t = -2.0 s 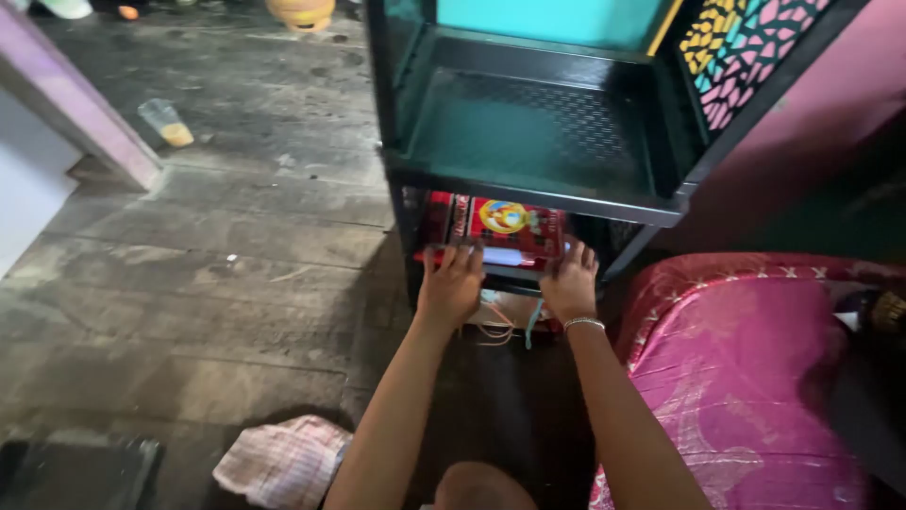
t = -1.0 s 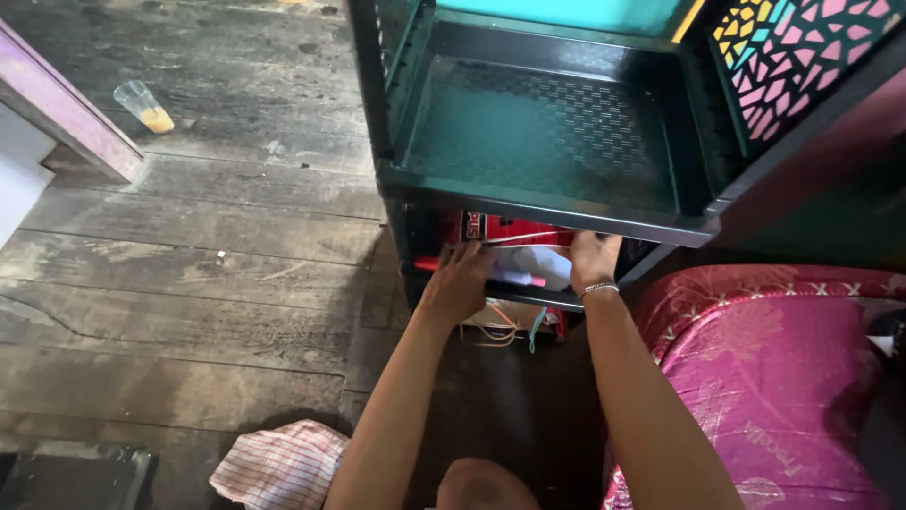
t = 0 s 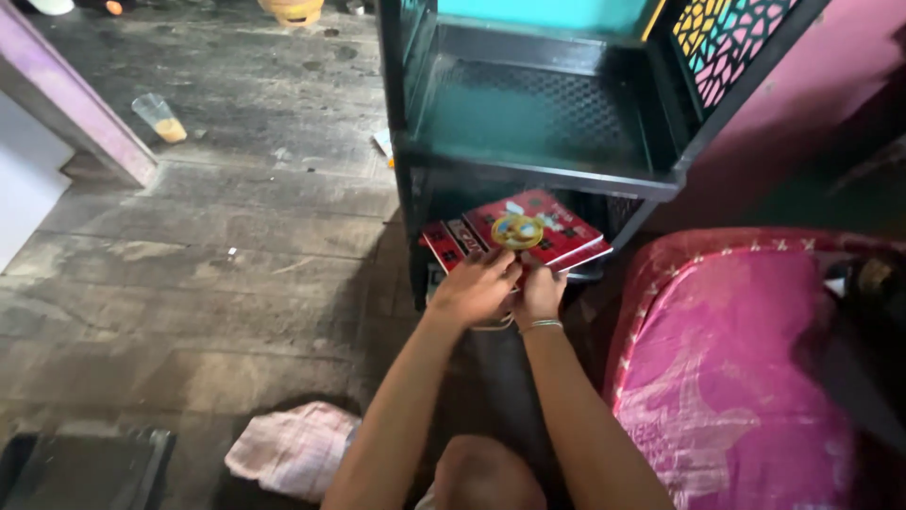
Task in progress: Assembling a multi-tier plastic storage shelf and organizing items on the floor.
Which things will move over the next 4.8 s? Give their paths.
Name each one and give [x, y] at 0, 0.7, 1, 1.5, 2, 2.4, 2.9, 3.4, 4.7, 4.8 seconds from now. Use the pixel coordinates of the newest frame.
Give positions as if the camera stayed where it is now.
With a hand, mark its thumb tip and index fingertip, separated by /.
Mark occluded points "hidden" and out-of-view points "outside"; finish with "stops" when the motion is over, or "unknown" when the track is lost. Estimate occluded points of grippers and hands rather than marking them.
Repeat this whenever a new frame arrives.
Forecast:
red plaid Campus notebooks: [515, 235] [424, 318] [327, 326] [147, 423] outside outside outside outside outside outside
left hand: [506, 296]/[510, 270] [392, 285]/[366, 275] [296, 300]/[283, 302] [115, 426]/[95, 441] outside outside outside outside outside outside
right hand: [527, 253]/[540, 240] [463, 310]/[452, 291] [370, 300]/[370, 275] [199, 366]/[201, 335] [126, 495]/[124, 466] outside outside outside outside outside

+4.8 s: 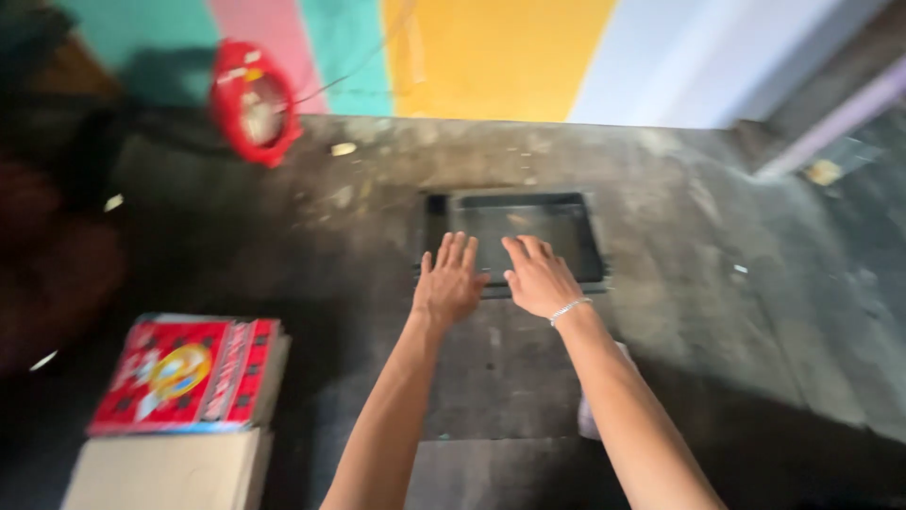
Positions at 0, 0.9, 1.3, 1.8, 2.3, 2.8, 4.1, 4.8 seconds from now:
left hand: [485, 279]/[470, 239] outside outside outside outside outside outside outside
right hand: [507, 275]/[505, 240] outside outside outside outside outside outside outside

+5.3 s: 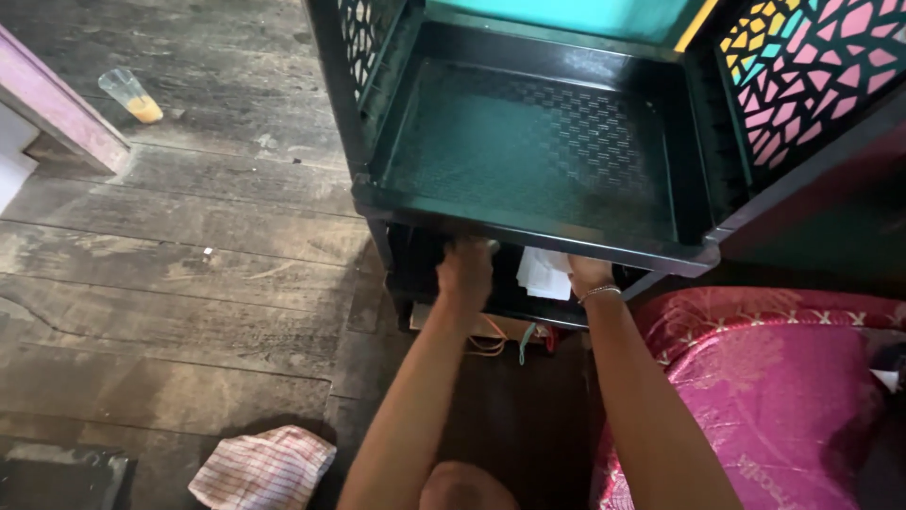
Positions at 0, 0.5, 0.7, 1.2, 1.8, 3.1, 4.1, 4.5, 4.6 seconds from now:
purple pink-capped bottle with small red item and tape: [491, 246] [471, 254] [450, 266] [312, 331] [82, 456] outside outside stops
stack of white envelopes: [545, 273] [515, 276] [492, 283] [382, 326] [164, 432] outside outside outside outside
left hand: [483, 260]/[480, 251] [464, 267]/[457, 229] [443, 290]/[435, 250] [299, 362]/[289, 330] [114, 484]/[65, 465] outside outside outside outside
right hand: [570, 250]/[579, 224] [540, 246]/[542, 236] [496, 256]/[497, 245] [373, 305]/[389, 276] [138, 418]/[150, 380] outside outside outside outside

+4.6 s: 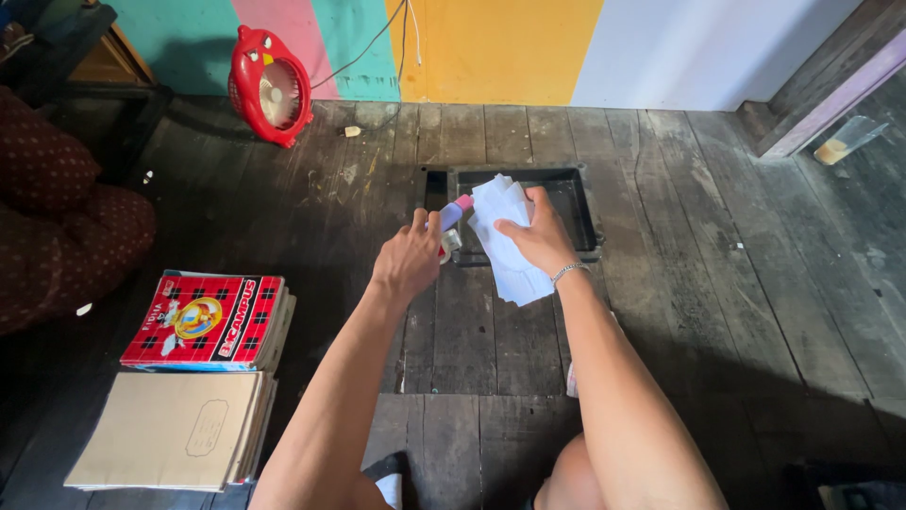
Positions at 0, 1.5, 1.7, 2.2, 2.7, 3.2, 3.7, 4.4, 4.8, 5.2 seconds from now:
purple pink-capped bottle with small red item and tape: [450, 217] [444, 222] [445, 221] [444, 222] [436, 221] [376, 236] [252, 348] outside outside outside
stack of white envelopes: [511, 239] [507, 242] [508, 241] [508, 242] [506, 240] [486, 254] [371, 325] [250, 411] outside outside
left hand: [431, 249]/[428, 224] [423, 251]/[427, 224] [421, 251]/[426, 225] [421, 252]/[425, 225] [415, 246]/[418, 224] [374, 261]/[370, 237] [299, 369]/[272, 342] [200, 491]/[167, 498] outside outside
right hand: [497, 223]/[520, 197] [495, 225]/[518, 197] [497, 226]/[520, 197] [495, 225]/[518, 197] [494, 224]/[517, 196] [473, 241]/[494, 208] [370, 311]/[383, 276] [248, 397]/[248, 352] outside/[201, 505] outside

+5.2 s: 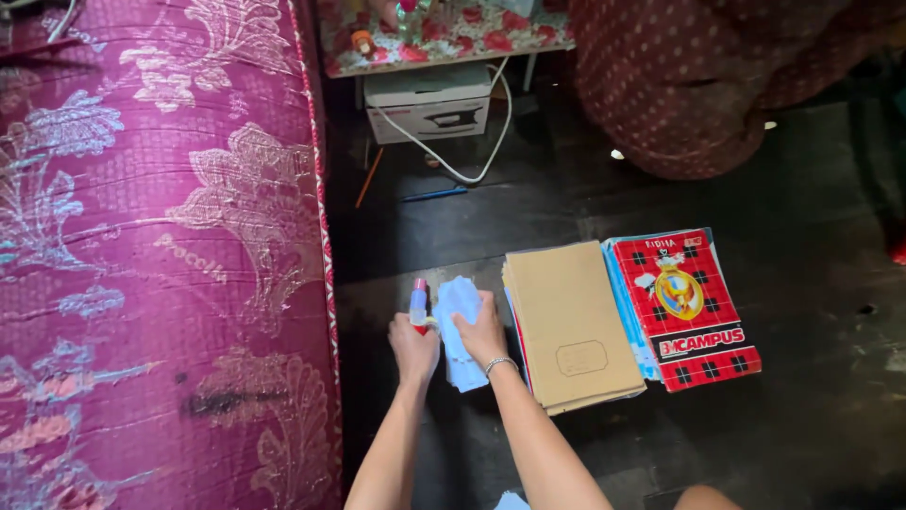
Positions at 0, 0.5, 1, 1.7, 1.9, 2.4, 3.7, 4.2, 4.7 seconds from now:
purple pink-capped bottle with small red item and tape: [418, 303] [419, 284] [410, 279] [439, 305] [439, 305] hidden hidden hidden hidden
stack of white envelopes: [462, 331] [456, 310] [450, 311] [462, 309] [462, 309] [462, 309] hidden hidden hidden
left hand: [428, 326]/[415, 321] [442, 320]/[422, 302] [450, 318]/[415, 287] [538, 272]/[535, 241] [654, 294]/[656, 251] [738, 390]/[755, 359] outside outside outside
right hand: [453, 314]/[477, 293] [446, 303]/[476, 273] [455, 313]/[469, 281] [549, 273]/[543, 260] [660, 262]/[620, 239] [803, 417]/[759, 395] outside outside outside

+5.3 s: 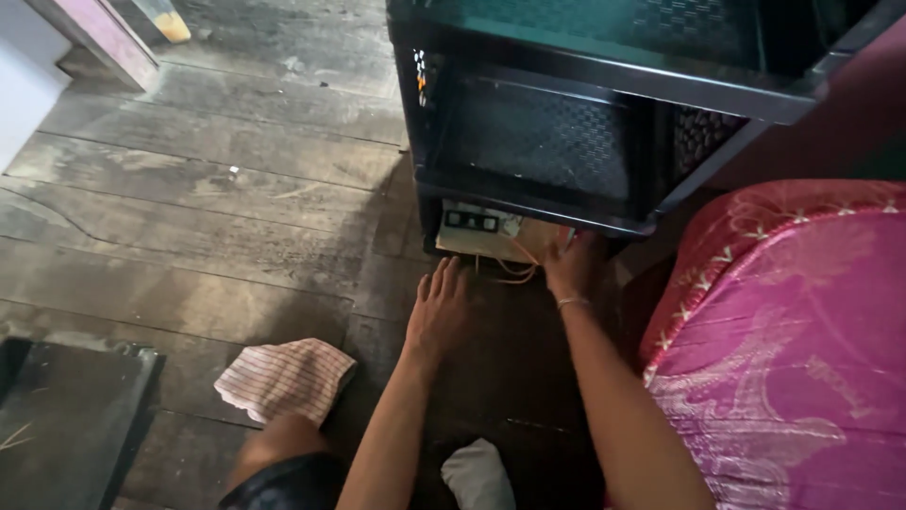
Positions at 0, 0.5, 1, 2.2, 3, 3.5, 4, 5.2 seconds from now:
red and clear zip pouch: [566, 239] [566, 244] [487, 256] [217, 415] outside outside outside outside
left hand: [478, 301]/[466, 264] [468, 309]/[457, 269] [451, 309]/[427, 250] [196, 429]/[197, 420] outside outside outside outside
right hand: [546, 242]/[582, 222] [567, 249]/[576, 231] [527, 296]/[524, 259] [223, 413]/[185, 386] outside outside outside outside

